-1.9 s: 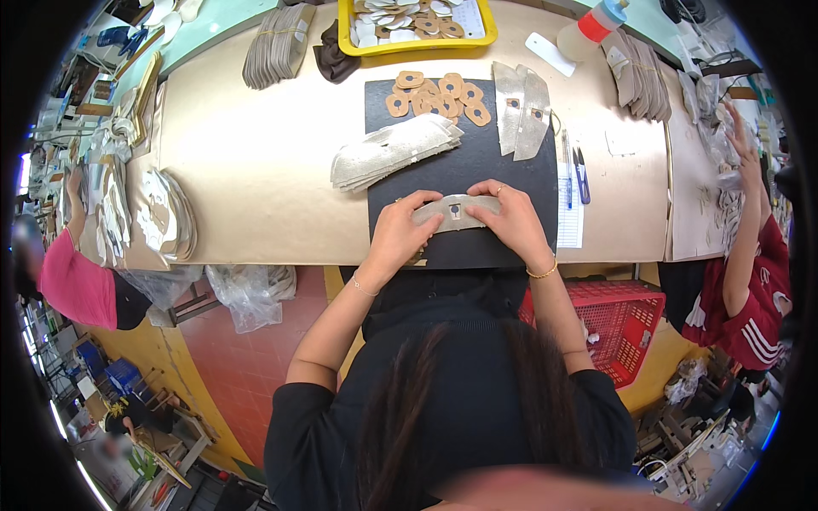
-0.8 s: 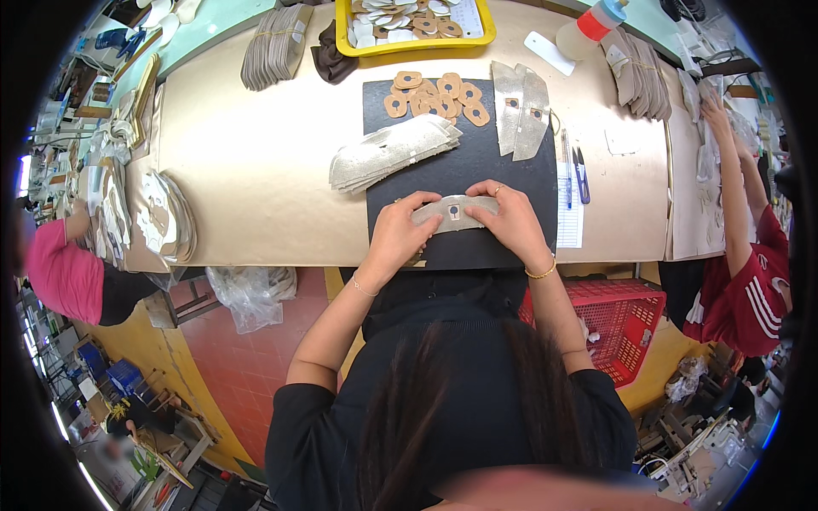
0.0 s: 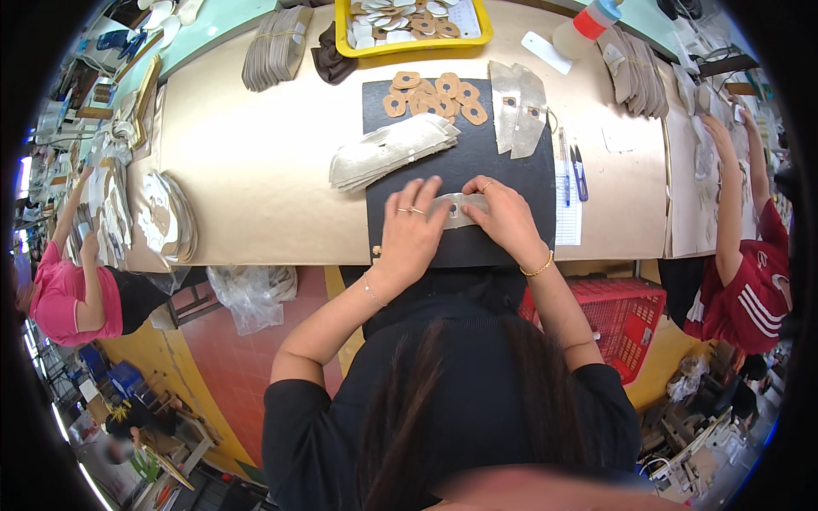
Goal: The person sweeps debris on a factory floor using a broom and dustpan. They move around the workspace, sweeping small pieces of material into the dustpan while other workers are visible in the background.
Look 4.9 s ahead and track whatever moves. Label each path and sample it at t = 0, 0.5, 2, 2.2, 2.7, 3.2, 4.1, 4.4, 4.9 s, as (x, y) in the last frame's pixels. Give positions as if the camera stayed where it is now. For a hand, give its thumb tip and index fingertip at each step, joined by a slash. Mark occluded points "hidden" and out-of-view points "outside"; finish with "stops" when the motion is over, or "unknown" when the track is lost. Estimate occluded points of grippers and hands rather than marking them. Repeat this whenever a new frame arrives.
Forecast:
left hand: (440, 219)/(445, 202) (442, 238)/(458, 215) (444, 237)/(451, 210) (445, 242)/(450, 208) (448, 219)/(445, 195) (337, 302)/(334, 295) (266, 396)/(268, 393) (305, 386)/(306, 382) (322, 435)/(330, 433)
right hand: (471, 205)/(475, 192) (475, 203)/(478, 196) (446, 276)/(452, 257) (445, 266)/(455, 249) (418, 252)/(397, 234) (274, 254)/(240, 239) (224, 363)/(219, 354) (233, 383)/(234, 377) (226, 401)/(228, 395)

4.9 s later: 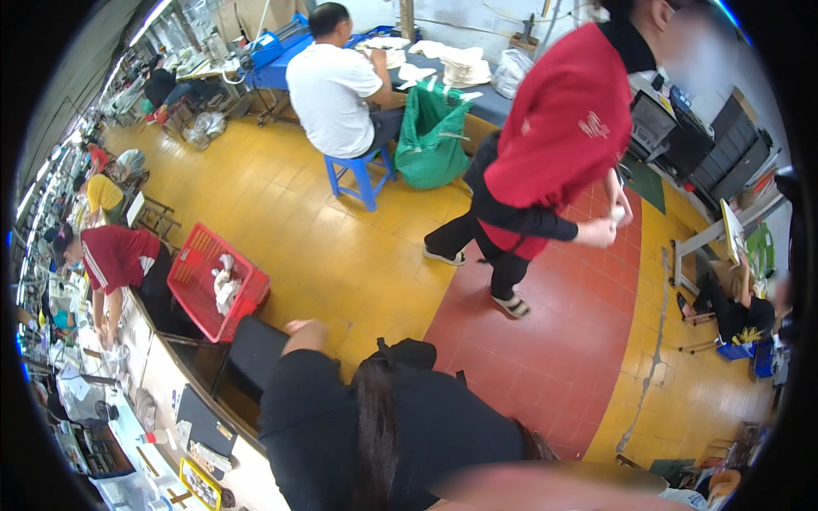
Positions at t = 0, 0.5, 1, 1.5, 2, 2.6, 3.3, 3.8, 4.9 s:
left hand: (385, 327)/(386, 319) (422, 270)/(416, 268) (559, 252)/(558, 252) (543, 213)/(533, 210) (683, 195)/(682, 196) (649, 174)/(645, 175) (706, 185)/(705, 187) (705, 171)/(702, 172) (777, 221)/(774, 216)
right hand: (496, 391)/(500, 389) (526, 363)/(525, 363) (565, 367)/(560, 370) (643, 304)/(641, 306) (654, 273)/(649, 277) (689, 194)/(687, 196) (706, 188)/(705, 191) (729, 196)/(729, 199) (756, 242)/(756, 245)

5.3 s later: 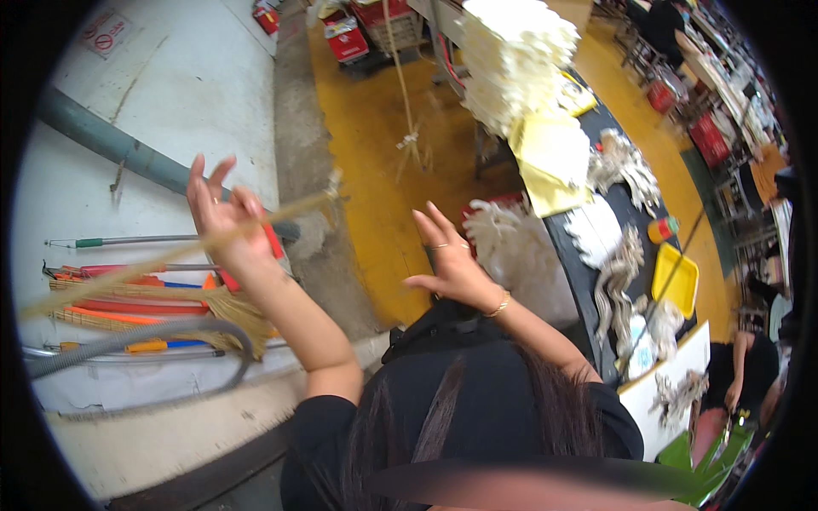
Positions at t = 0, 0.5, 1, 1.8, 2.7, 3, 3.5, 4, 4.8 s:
red long-handled dustpan: (243, 262) (243, 262) (243, 262) (235, 259) (227, 224) (262, 170) (297, 100) (318, 71) (254, 60)
straw broom: (179, 295) (179, 295) (179, 295) (129, 313) (166, 224) (180, 151) (214, 51) (258, 14) (308, 38)
thin yellowish air hose: (192, 248) (309, 58) (314, 74) hidden (329, 36) outside stops
left hand: (200, 189)/(204, 163) (121, 226)/(114, 230) (163, 185)/(157, 189) (103, 271)/(99, 288) (100, 182)/(92, 198) (152, 100)/(134, 106) (240, 25)/(228, 20) (264, 19)/(258, 18) (220, 12)/(216, 15)
right hand: (416, 284)/(421, 227) outside outside (253, 31)/(260, 33) outside outside outside (240, 2)/(241, 2) (286, 26)/(288, 21)

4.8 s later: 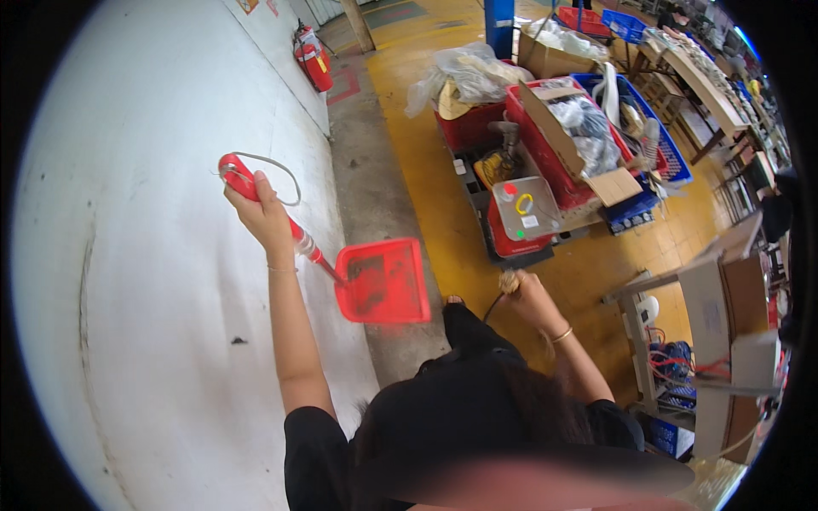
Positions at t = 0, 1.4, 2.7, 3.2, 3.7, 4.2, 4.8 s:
red long-handled dustpan: (363, 280) (337, 48) outside outside outside outside outside
straw broom: (510, 282) (408, 142) hidden hidden outside outside (536, 0)
left hand: (261, 171)/(243, 174) (303, 30)/(298, 33) outside outside outside outside outside
right hand: (508, 298)/(510, 280) (410, 143)/(406, 142) (411, 29)/(411, 30) (429, 12)/(428, 14) outside outside (542, 6)/(543, 4)

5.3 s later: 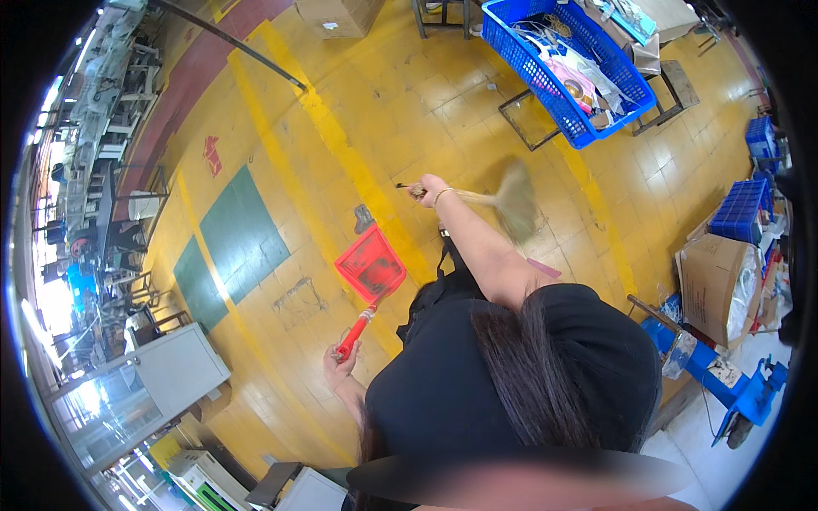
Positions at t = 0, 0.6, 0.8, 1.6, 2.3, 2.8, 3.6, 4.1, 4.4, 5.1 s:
red long-handled dustpan: (372, 275) (344, 191) (340, 159) (330, 113) (331, 97) (333, 89) (308, 125) (311, 103) (297, 101) (273, 92)
straw broom: (479, 198) (459, 129) (460, 122) (539, 112) (535, 123) (457, 82) (463, 73) (400, 51) (353, 27) (325, 41)
left hand: (334, 343)/(338, 343) (301, 232)/(310, 237) (287, 194)/(293, 202) (283, 152)/(284, 156) (287, 128)/(284, 129) (279, 132)/(277, 135) (268, 156)/(267, 158) (274, 156)/(272, 160) (267, 151)/(267, 155) (236, 131)/(234, 135)
right hand: (419, 181)/(418, 181) (491, 208)/(492, 210) (487, 211)/(491, 212) (550, 161)/(559, 160) (533, 186)/(542, 188) (492, 157)/(499, 155) (506, 134)/(514, 132) (392, 83)/(398, 80) (366, 52)/(371, 51) (311, 62)/(315, 59)

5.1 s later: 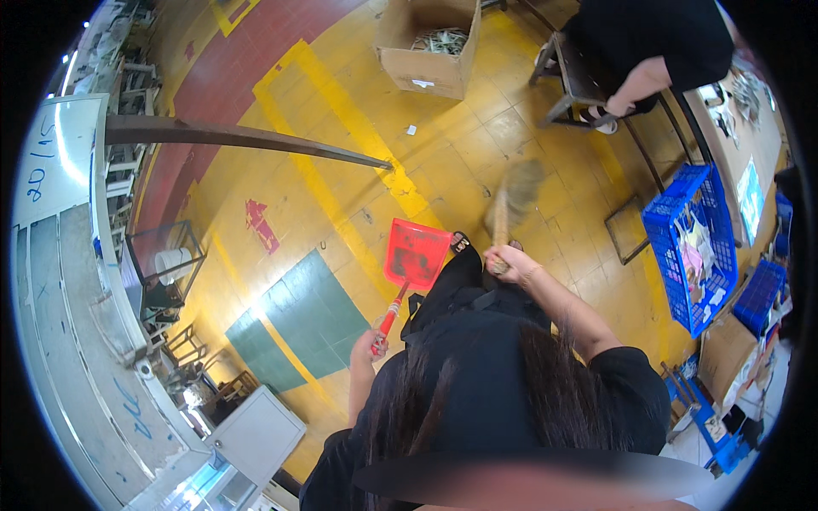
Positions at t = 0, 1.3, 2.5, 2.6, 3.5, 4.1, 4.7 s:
red long-handled dustpan: (414, 262) (437, 111) (276, 70) (274, 70) (282, 69) (312, 53) (416, 34)
straw broom: (504, 215) (369, 49) outside outside outside (480, 1) (572, 99)
left hand: (384, 333)/(381, 335) (442, 173)/(445, 180) (254, 88)/(252, 90) (250, 86)/(248, 89) (257, 77)/(254, 80) (280, 51)/(279, 52) (326, 28)/(331, 34)
right hand: (486, 249)/(496, 251) (395, 76)/(397, 74) outside outside outside (420, 27)/(423, 33) (516, 81)/(521, 88)

